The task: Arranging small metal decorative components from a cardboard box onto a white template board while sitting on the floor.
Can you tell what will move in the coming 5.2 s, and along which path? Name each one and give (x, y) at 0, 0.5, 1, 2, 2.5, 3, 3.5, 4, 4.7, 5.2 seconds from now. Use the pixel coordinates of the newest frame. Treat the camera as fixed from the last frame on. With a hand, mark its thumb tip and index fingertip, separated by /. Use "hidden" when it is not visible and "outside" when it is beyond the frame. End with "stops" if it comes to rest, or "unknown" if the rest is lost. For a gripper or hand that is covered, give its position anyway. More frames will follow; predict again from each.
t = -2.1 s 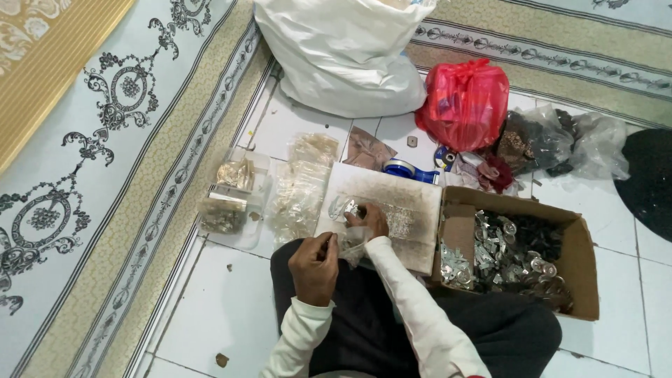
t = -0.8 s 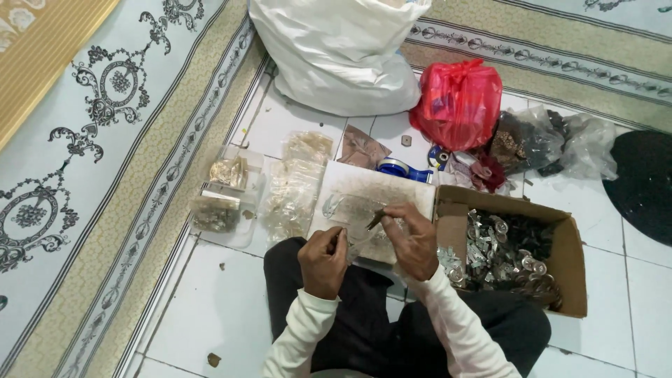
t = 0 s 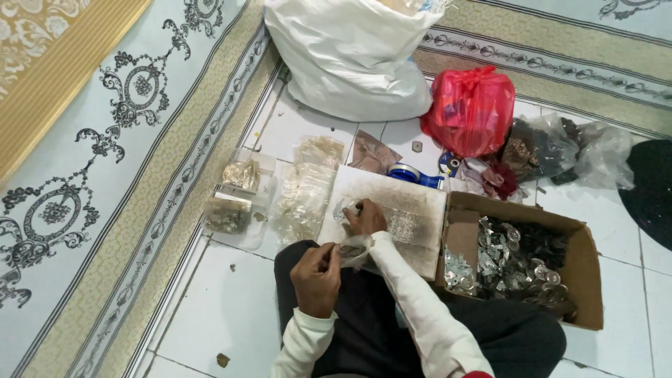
small clear plastic bag: (354, 252) (350, 251) (364, 253) (370, 246) (395, 244) (407, 245) (408, 233) (400, 229) (386, 250) (382, 244)
flat silver metal ornament: (344, 208) (367, 206) (398, 203) hidden hidden hidden hidden hidden hidden hidden
left hand: (337, 249)/(333, 244) (332, 246)/(328, 239) (349, 243)/(349, 240) (362, 237)/(361, 226) (373, 235)/(372, 238) (386, 235)/(383, 245) (390, 213)/(386, 220) (382, 253)/(382, 250) (391, 232)/(395, 213) (376, 230)/(373, 209)
right hand: (346, 211)/(359, 209) (351, 213)/(358, 212) (405, 205)/(400, 203) (379, 254)/(381, 256) (408, 247)/(418, 246) (429, 243)/(427, 213) (433, 220)/(430, 196) (420, 262)/(410, 245) (404, 235)/(403, 215) (412, 232)/(411, 211)

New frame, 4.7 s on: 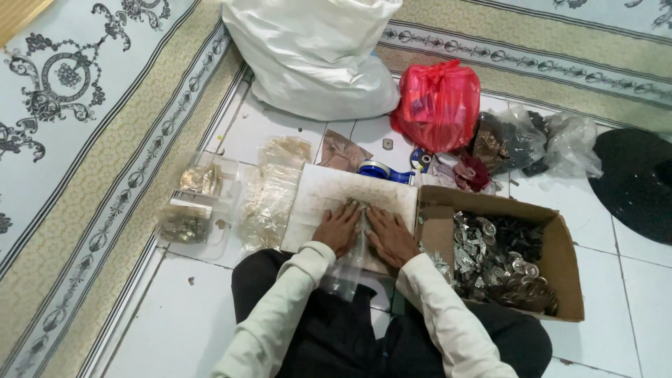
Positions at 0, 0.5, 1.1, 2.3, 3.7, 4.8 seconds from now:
small clear plastic bag: (352, 249) (348, 243) (351, 243) (357, 230) (358, 223) (358, 223)
left hand: (357, 230)/(360, 210) (342, 229)/(339, 208) (322, 268)/(322, 260) (337, 249)/(330, 257) (340, 249)/(335, 249) (345, 260)/(345, 248)
right hand: (369, 232)/(367, 211) (377, 229)/(375, 207) (369, 269)/(359, 261) (366, 255)/(377, 235) (370, 252)/(368, 243) (361, 263)/(361, 250)

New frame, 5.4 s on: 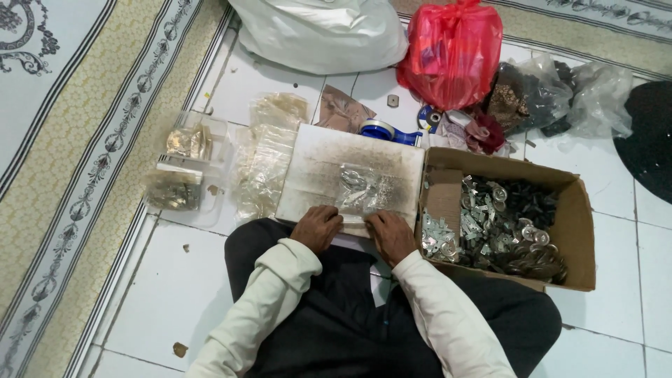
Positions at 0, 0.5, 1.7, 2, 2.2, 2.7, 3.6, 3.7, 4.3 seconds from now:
left hand: (343, 225)/(341, 220) (346, 208)/(337, 210) (369, 227)/(368, 206) (368, 224)/(369, 204) stops
right hand: (370, 225)/(366, 219) (373, 214)/(373, 214) (377, 206)/(380, 205) (426, 151)/(424, 152) (433, 135)/(430, 131) (412, 136)/(410, 135) (418, 142)/(429, 148) (420, 139)/(429, 148) (419, 141)/(434, 143)

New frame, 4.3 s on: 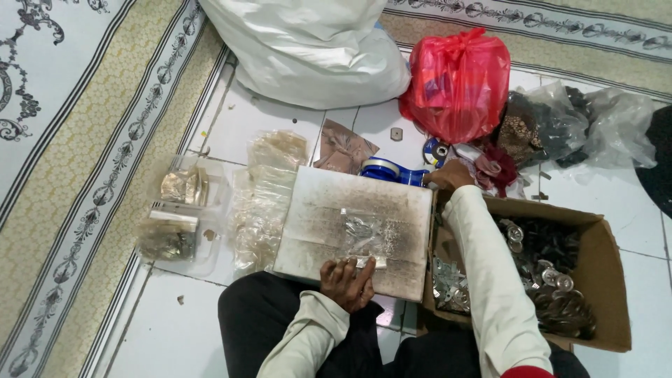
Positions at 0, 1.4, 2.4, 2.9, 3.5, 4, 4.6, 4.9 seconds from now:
left hand: (368, 278)/(371, 256) (369, 280)/(372, 259) (370, 280)/(365, 270) (368, 280)/(370, 261) (364, 273)/(362, 256) (362, 262)/(361, 263) (368, 258)/(364, 256) (372, 254)/(369, 254)
right hand: (425, 182)/(440, 182) (383, 243)/(361, 202) (366, 251)/(342, 211) (378, 236)/(370, 196) (387, 249)/(395, 237) (399, 225)/(400, 228) (399, 229)/(408, 227) (379, 246)/(392, 249)

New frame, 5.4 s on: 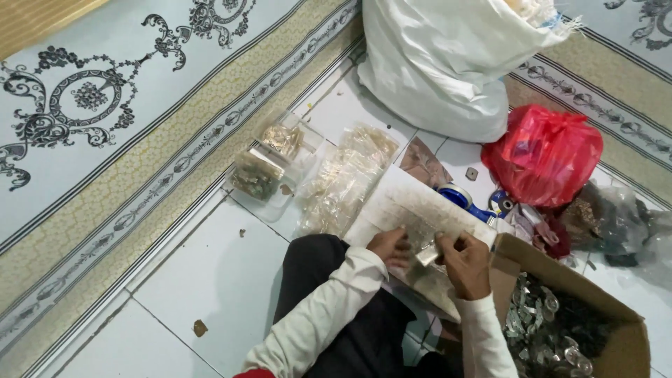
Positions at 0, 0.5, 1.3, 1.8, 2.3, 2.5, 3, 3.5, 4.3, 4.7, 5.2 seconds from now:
small clear plastic bag: (425, 248) (355, 211) (278, 140) (247, 177) stops
left hand: (405, 225)/(407, 236) (342, 207)/(340, 205) (269, 133)/(267, 130) (329, 192)/(329, 181) (394, 230)/(397, 221) (397, 229)/(400, 220) (399, 227)/(401, 222) (396, 230)/(399, 224) (486, 290)/(492, 290) (472, 286)/(470, 288) (476, 286)/(470, 285)
right hand: (439, 236)/(438, 250) (366, 210)/(372, 214) (316, 153)/(320, 149) (421, 231)/(420, 222) (465, 271)/(465, 261) (475, 275)/(475, 263) (553, 299)/(549, 290) (512, 304)/(507, 296) (498, 307)/(493, 294) (562, 320)/(558, 311) (563, 320)/(561, 313)

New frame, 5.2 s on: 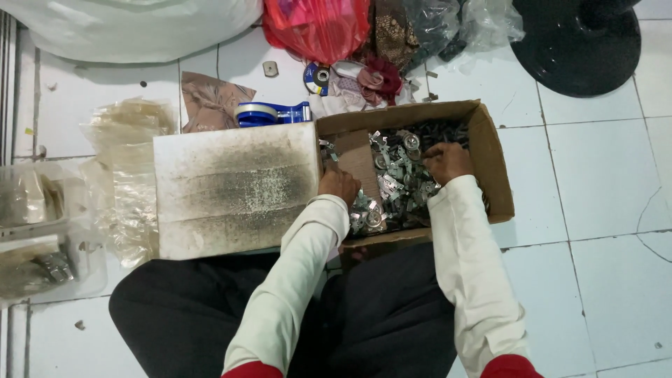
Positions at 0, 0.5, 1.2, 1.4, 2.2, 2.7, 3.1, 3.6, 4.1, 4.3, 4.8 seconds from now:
pointed silver metal piece: hidden hidden (357, 168) (357, 169) (285, 165) (215, 201) (211, 210) (216, 206) (181, 162) (173, 162) (183, 158)
pointed silver metal piece: hidden hidden hidden hidden (333, 171) (249, 193) (215, 214) (208, 209) (204, 172) (198, 163) (195, 158)
left hand: (343, 189)/(338, 191) (342, 185)/(345, 180) (348, 171)/(348, 162) (352, 168)/(356, 160) (269, 176)/(269, 169) (194, 199)/(186, 190) (204, 202)/(198, 195) (214, 209)/(216, 203) (182, 178)/(179, 174) (176, 178)/(167, 173) (189, 174)/(182, 165)
right hand: (429, 164)/(427, 157) (371, 191)/(363, 183) (370, 188)/(373, 183) (368, 187)/(369, 186) (338, 172)/(338, 161) (246, 190)/(253, 183) (213, 211)/(214, 209) (207, 203)/(204, 199) (204, 167)/(203, 154) (194, 164)/(201, 142) (199, 175)/(196, 155)

